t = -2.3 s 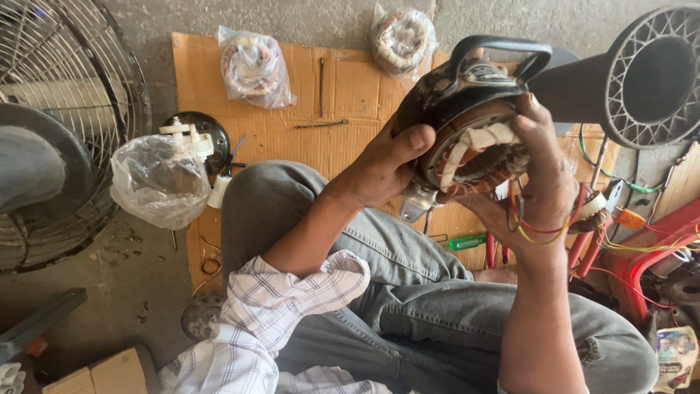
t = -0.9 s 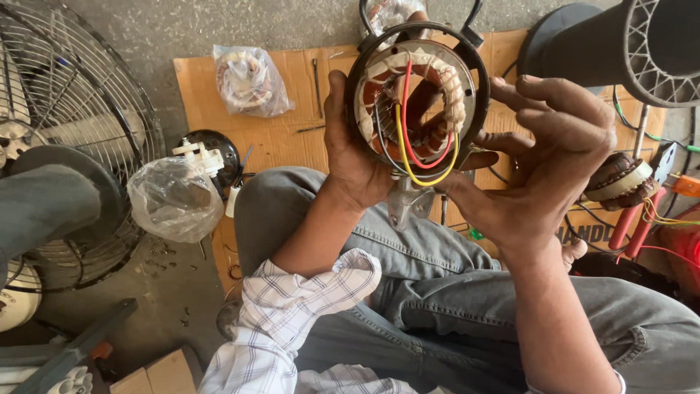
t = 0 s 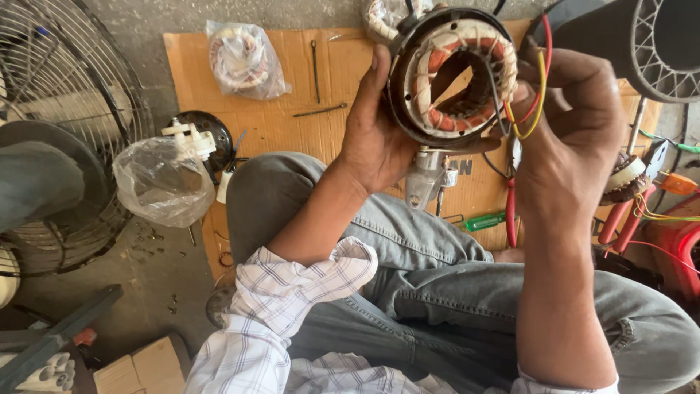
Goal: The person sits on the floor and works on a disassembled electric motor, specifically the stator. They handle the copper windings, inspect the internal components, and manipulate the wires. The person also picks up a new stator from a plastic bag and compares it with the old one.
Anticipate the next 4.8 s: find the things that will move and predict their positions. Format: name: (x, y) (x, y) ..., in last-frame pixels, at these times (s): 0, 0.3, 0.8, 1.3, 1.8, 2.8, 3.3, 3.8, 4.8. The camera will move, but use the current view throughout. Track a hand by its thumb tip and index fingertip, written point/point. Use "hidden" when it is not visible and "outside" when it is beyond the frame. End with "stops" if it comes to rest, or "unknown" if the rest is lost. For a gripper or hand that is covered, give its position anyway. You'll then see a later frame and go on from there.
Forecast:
black motor housing with handle: (451, 79) (460, 82) (460, 85) (473, 91) (468, 91) (460, 89) (469, 89) (453, 86) (461, 112)
copper-wound stator with lead wires: (462, 81) (478, 84) (479, 84) (491, 96) (493, 113) (485, 109) (492, 108) (477, 100) (460, 121)
left hand: (373, 55)/(448, 49) (393, 55)/(457, 49) (396, 67)/(461, 56) (413, 64)/(479, 69) (420, 76)/(491, 62) (415, 78)/(479, 64) (420, 80)/(478, 68) (414, 107)/(452, 49) (394, 101)/(439, 104)
right hand: (515, 92)/(538, 76) (528, 89)/(555, 56) (501, 105)/(529, 72) (479, 186)/(524, 52) (473, 160)/(488, 75) (471, 161)/(485, 86) (468, 163)/(488, 84) (459, 150)/(491, 64) (539, 159)/(582, 54)

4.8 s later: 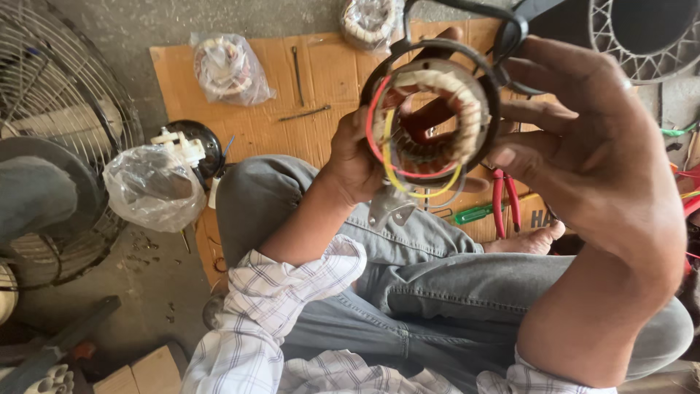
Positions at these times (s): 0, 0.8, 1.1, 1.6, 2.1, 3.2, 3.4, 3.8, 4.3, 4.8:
black motor housing with handle: (431, 112) (466, 107) (457, 104) (456, 104) (459, 109) (450, 109) (450, 108) (458, 107) (438, 106) (408, 109)
copper-wound stator with lead wires: (431, 120) (482, 103) (471, 98) (468, 98) (464, 135) (472, 137) (463, 138) (468, 139) (459, 135) (402, 139)
left hand: (363, 105)/(409, 104) (380, 84)/(470, 88) (363, 82)/(472, 84) (363, 74)/(467, 75) (398, 112)/(458, 91) (406, 111)/(463, 91) (407, 115)/(460, 89) (408, 118)/(460, 94) (404, 148)/(459, 108) (346, 124)/(428, 102)
right hand: (497, 155)/(528, 49) (527, 136)/(564, 65) (517, 127)/(552, 62) (514, 118)/(534, 69) (445, 199)/(483, 84) (450, 178)/(484, 96) (436, 196)/(475, 95) (451, 306)/(451, 178) (437, 185)/(478, 96) (484, 207)/(521, 43)

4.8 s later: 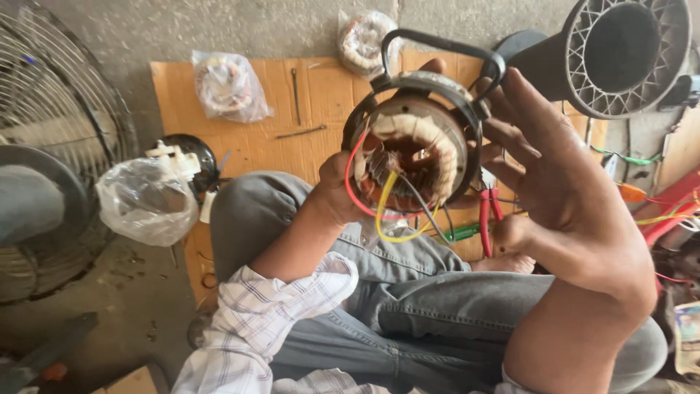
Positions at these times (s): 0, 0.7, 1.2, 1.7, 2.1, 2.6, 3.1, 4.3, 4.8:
black motor housing with handle: (416, 129) (435, 135) (443, 124) (427, 104) (438, 142) (402, 159) (385, 141) (383, 136) (386, 142)
copper-wound stator with lead wires: (409, 156) (432, 173) (455, 151) (451, 130) (472, 157) (431, 172) (410, 151) (408, 147) (409, 154)
left hand: (358, 141)/(433, 124) (380, 225)/(441, 132) (419, 185)/(453, 108) (427, 171)/(439, 93) (452, 177)/(446, 116) (420, 174)/(422, 123) (393, 138)/(409, 129) (389, 135)/(400, 120) (393, 140)/(406, 132)
right hand: (494, 220)/(524, 77) (484, 172)/(495, 100) (517, 174)/(511, 86) (461, 207)/(483, 101) (471, 201)/(504, 117) (438, 210)/(441, 173) (413, 180)/(419, 165) (415, 182)/(416, 159) (417, 185)/(421, 168)

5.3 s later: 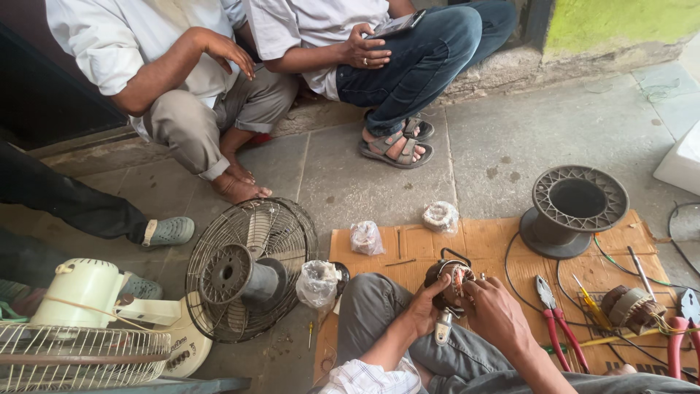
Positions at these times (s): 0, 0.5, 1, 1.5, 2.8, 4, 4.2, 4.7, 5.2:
black motor housing with handle: (445, 281) (457, 300) (442, 282) (442, 286) (460, 262) (466, 271) (463, 268) (464, 295) (459, 287)
copper-wound stator with lead wires: (458, 285) (470, 305) (456, 284) (458, 291) (474, 272) (475, 281) (471, 281) (465, 323) (455, 303)
left hand: (446, 274)/(459, 277) (460, 298)/(470, 296) (444, 276)/(456, 275) (442, 281)/(454, 276) (436, 256)/(469, 258) (457, 282)/(473, 273) (451, 279)/(469, 264) (426, 310)/(451, 294) (417, 285)/(455, 295)
right hand: (463, 301)/(464, 289) (471, 314)/(474, 306) (458, 300)/(461, 289) (447, 307)/(460, 285) (458, 296)/(469, 282) (468, 303)/(466, 289) (465, 304)/(463, 285) (505, 263)/(512, 256) (508, 269)/(503, 265)

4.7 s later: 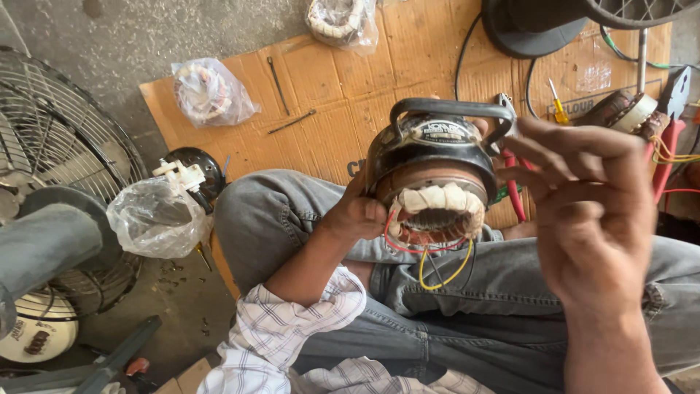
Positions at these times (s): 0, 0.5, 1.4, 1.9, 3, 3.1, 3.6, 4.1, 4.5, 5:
black motor housing with handle: (431, 159) (424, 150) (438, 121) (451, 138) (453, 131) (458, 131) (453, 131) (451, 132) (439, 133) (436, 164)
copper-wound stator with lead wires: (434, 208) (418, 182) (447, 121) (463, 152) (460, 158) (460, 158) (463, 161) (457, 162) (458, 159) (426, 208)
left hand: (374, 211)/(406, 145) (353, 170)/(416, 157) (395, 111)/(431, 95) (397, 118)/(462, 110) (395, 112)/(460, 111) (397, 111)/(458, 107) (393, 112)/(450, 105) (390, 117)/(451, 108) (415, 176)/(450, 122) (370, 188)/(411, 167)
right hand: (582, 209)/(577, 143) (553, 168)/(538, 145) (484, 177)/(525, 111) (442, 195)/(461, 130) (452, 204)/(469, 158) (451, 192)/(464, 154) (461, 191)/(468, 162) (454, 206)/(470, 158) (460, 193)/(462, 146) outside

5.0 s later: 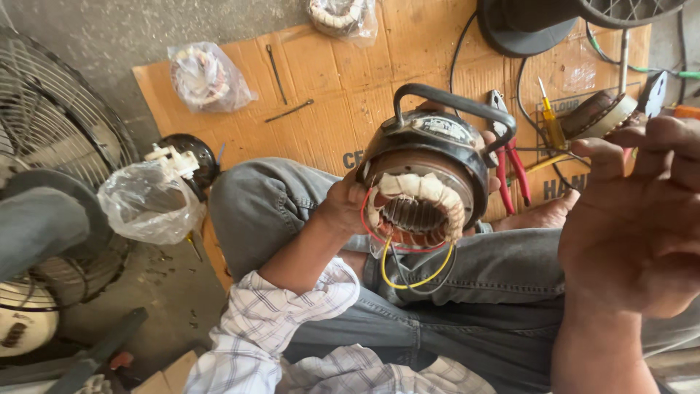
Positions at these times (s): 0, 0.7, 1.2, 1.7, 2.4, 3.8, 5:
black motor housing with handle: (427, 162) (433, 138) (434, 136) (437, 148) (438, 150) (421, 143) (436, 145)
copper-wound stator with lead wires: (417, 205) (431, 146) (433, 143) (436, 189) (444, 191) (409, 160) (453, 146)
left hand: (362, 185)/(403, 165) (376, 126)/(404, 127) (383, 133)/(416, 132) (383, 186)/(409, 137) (392, 191)/(419, 121) (360, 126)/(414, 128) (414, 119)/(440, 115)
right hand: (677, 264)/(684, 158) (696, 183)/(653, 122) (519, 132)/(503, 94) (498, 184)/(476, 106) (505, 174)/(475, 102) (527, 157)/(484, 113) (488, 131)/(455, 120)

